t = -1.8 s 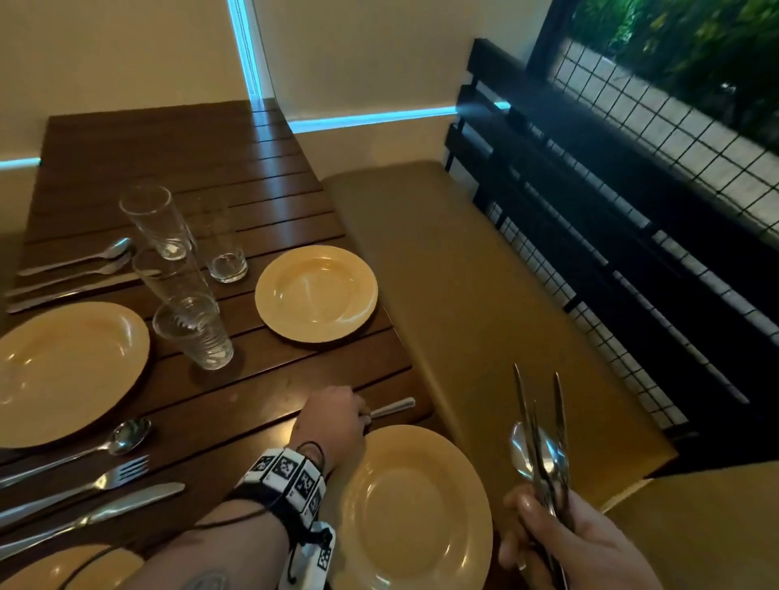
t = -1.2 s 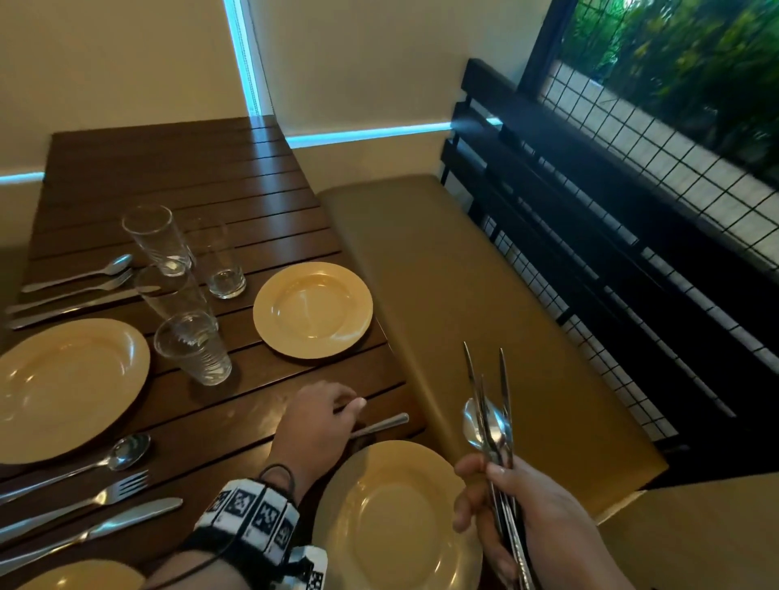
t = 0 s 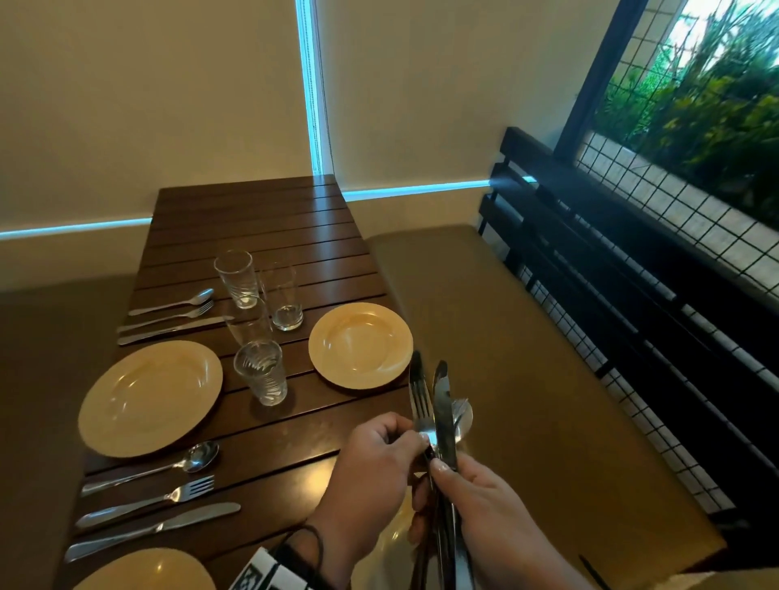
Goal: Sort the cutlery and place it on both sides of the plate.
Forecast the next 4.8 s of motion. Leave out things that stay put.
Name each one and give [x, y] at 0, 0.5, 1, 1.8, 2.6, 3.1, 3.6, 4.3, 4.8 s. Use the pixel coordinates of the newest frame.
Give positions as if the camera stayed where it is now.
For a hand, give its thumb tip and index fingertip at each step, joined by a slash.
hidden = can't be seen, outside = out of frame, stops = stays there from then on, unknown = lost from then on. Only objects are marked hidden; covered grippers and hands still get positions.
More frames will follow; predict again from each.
metal fork: [430, 448] [438, 446] [434, 457] [444, 485] [399, 425] [408, 431] [404, 432] [386, 433] [386, 433]
metal table knife: hidden hidden [449, 459] [470, 462] [562, 493] [557, 489] [546, 481] [488, 455] [387, 439]
metal table knife: [449, 465] [460, 465] [465, 467] [487, 467] [582, 507] [575, 499] [564, 489] [508, 468] [453, 464]
left hand: [426, 433]/[432, 449] [429, 417]/[425, 431] [410, 409]/[420, 422] [433, 481]/[439, 469] [393, 427]/[390, 430] [397, 432]/[398, 434] [398, 431]/[397, 433] [469, 411]/[471, 427] [343, 404]/[347, 407]
right hand: [431, 466]/[412, 469] [441, 459]/[423, 463] [449, 475]/[433, 482] [467, 491]/[456, 487] [561, 512]/[549, 518] [557, 504]/[544, 511] [545, 494]/[531, 498] [488, 465]/[475, 472] [434, 465]/[418, 495]

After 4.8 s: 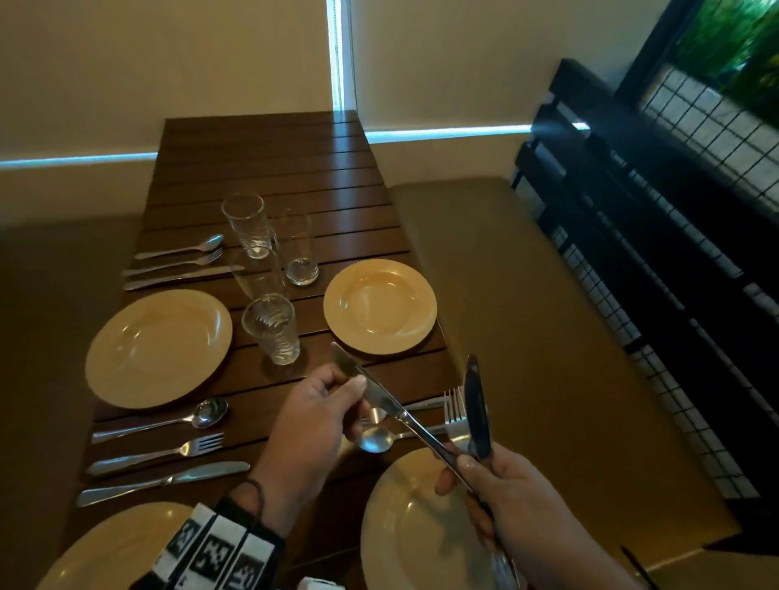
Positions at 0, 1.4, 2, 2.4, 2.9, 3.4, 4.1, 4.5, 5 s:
metal table knife: [408, 420] [400, 382] [402, 380] [377, 387] stops
metal spoon: hidden [593, 460] [573, 452] [559, 447] [488, 436] [416, 427] [418, 418] [422, 402] [428, 379]
metal fork: [466, 456] [593, 482] [576, 475] [554, 465] [480, 447] [413, 434] hidden hidden [446, 386]
metal table knife: [483, 456] [611, 480] [594, 473] [574, 454] [498, 438] [452, 445] [457, 441] [463, 428] [475, 413]
left hand: [361, 378]/[365, 383] [399, 379]/[392, 384] [404, 379]/[398, 380] [477, 399]/[467, 406] [486, 427]/[482, 430] [410, 415]/[429, 400] [415, 416]/[441, 399] [415, 412]/[420, 383] [433, 409]/[441, 415]
right hand: [461, 455]/[441, 486] [581, 477]/[559, 477] [568, 466]/[544, 467] [560, 451]/[524, 443] [491, 427]/[453, 441] [432, 443]/[394, 469] [431, 446]/[416, 461] [415, 436]/[414, 445] [438, 389]/[436, 367]

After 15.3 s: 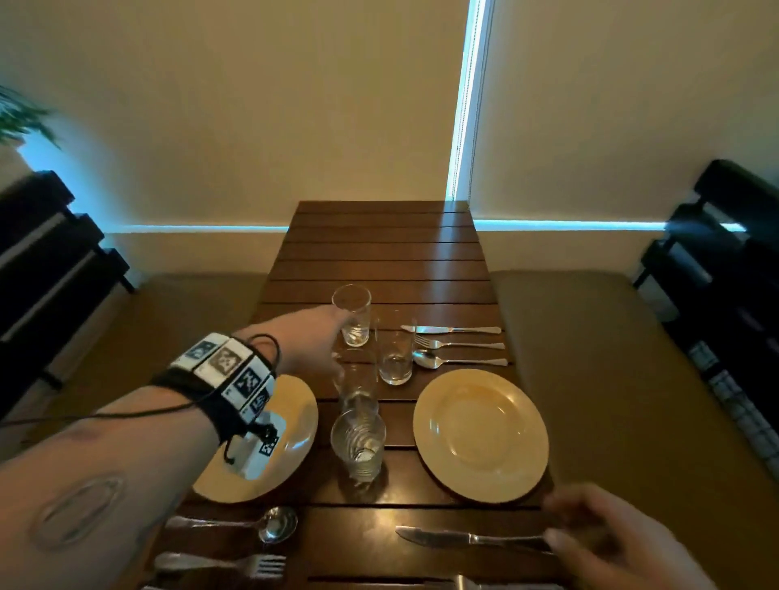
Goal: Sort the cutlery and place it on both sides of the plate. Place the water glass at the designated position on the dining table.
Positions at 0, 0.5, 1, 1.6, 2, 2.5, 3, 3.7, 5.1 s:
ribbed drinking glass: [360, 445] [357, 443] [377, 571] outside outside outside outside outside outside
tall smooth drinking glass: [357, 383] [351, 402] [276, 556] outside outside outside outside outside outside
ribbed drinking glass: [353, 315] [353, 315] [353, 315] [353, 315] [353, 315] [353, 315] [353, 315] [353, 315] [338, 362]
tall smooth drinking glass: [394, 348] [394, 348] [394, 348] [394, 348] [394, 348] [394, 348] [394, 348] [394, 348] [381, 383]

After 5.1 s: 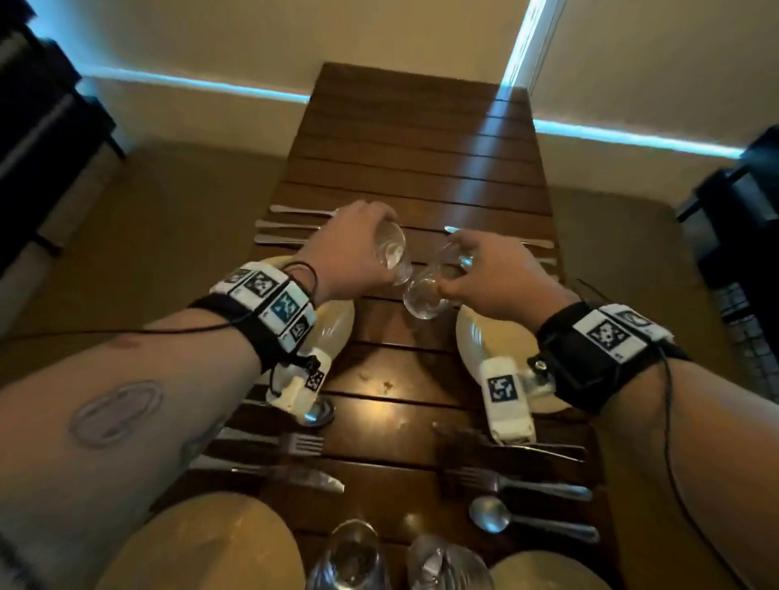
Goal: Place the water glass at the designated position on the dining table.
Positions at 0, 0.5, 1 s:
ribbed drinking glass: [392, 253] [370, 373] [364, 371]
tall smooth drinking glass: [438, 282] [419, 382] [424, 387]
left hand: [394, 277]/[391, 222] [377, 397]/[392, 326] [383, 381]/[362, 310]
right hand: [435, 288]/[446, 258] [410, 402]/[418, 334] [410, 392]/[434, 321]

